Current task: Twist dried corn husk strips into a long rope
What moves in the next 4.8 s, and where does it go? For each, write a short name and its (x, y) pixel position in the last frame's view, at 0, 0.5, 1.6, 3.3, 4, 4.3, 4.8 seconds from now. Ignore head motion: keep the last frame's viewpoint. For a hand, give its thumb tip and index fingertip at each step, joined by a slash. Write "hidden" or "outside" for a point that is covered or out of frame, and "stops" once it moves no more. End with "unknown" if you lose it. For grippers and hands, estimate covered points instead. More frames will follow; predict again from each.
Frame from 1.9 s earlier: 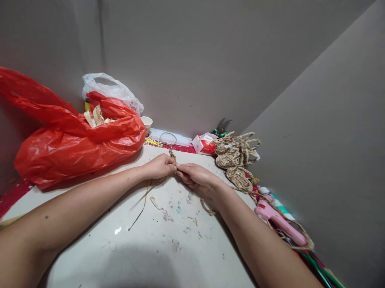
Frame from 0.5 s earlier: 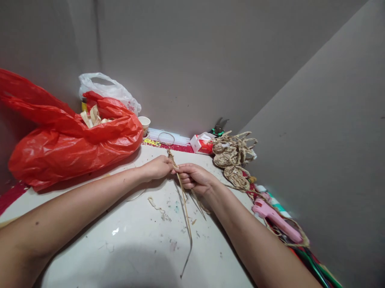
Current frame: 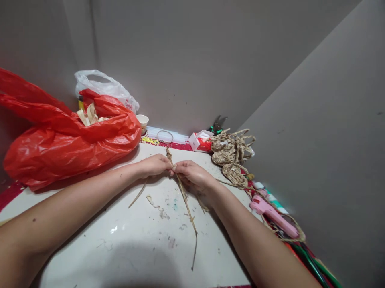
wide dried corn husk strip: hidden hidden hidden hidden (137, 216) (139, 213) (132, 206)

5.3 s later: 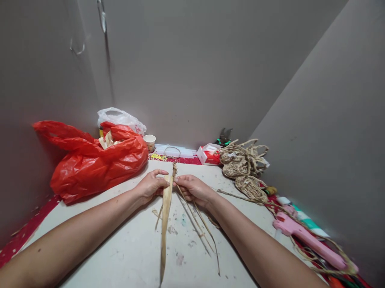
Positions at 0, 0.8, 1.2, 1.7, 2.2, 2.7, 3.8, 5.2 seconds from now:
wide dried corn husk strip: (165, 220) (162, 222) (166, 225) (171, 229) (176, 224) (173, 229) hidden (101, 257)
right hand: (173, 179)/(177, 186) (171, 181)/(176, 187) (171, 181)/(180, 187) (170, 183)/(180, 187) (166, 187)/(175, 192) (167, 186)/(176, 191) (174, 184)/(183, 187) (173, 187)/(180, 190)

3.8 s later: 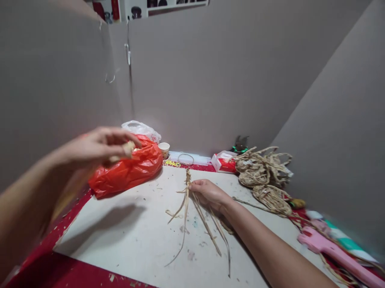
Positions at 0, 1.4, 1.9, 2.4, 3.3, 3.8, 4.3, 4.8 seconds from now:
right hand: (187, 188)/(196, 191) (187, 190)/(193, 194) (189, 191)/(193, 199) unknown

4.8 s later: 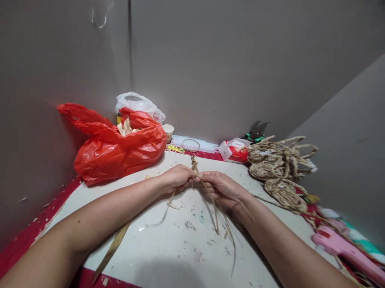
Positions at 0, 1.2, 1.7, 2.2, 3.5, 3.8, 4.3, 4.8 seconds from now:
wide dried corn husk strip: (119, 238) (119, 238) (119, 238) (133, 145) (174, 227) (175, 222) (176, 221) (180, 230)
right hand: (196, 177)/(201, 181) (206, 166)/(205, 162) (153, 186)/(147, 183) (165, 150)/(170, 150) (192, 195)/(193, 181) (194, 181)/(199, 179) (187, 188)/(191, 200) (188, 188)/(194, 198)

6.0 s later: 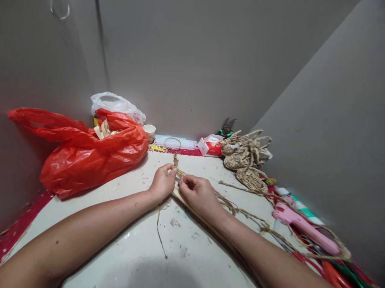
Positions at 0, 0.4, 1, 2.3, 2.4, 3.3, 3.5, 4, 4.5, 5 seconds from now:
wide dried corn husk strip: (202, 224) (213, 199) (179, 240) (135, 270) stops
right hand: (182, 183)/(187, 192) (219, 157)/(228, 166) (177, 206)/(185, 211) (184, 175)/(187, 183) (184, 175)/(187, 183) unknown

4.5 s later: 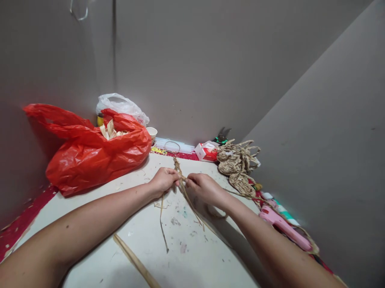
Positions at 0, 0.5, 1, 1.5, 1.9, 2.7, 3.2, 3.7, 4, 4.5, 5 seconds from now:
right hand: (186, 181)/(188, 189) (178, 185)/(176, 194) (189, 168)/(187, 174) (180, 177)/(186, 185) (179, 180)/(184, 188) (181, 180)/(188, 183) (182, 182)/(183, 188) (183, 184)/(185, 193) (186, 184)/(187, 193) (177, 200)/(187, 212) (180, 178)/(186, 190)

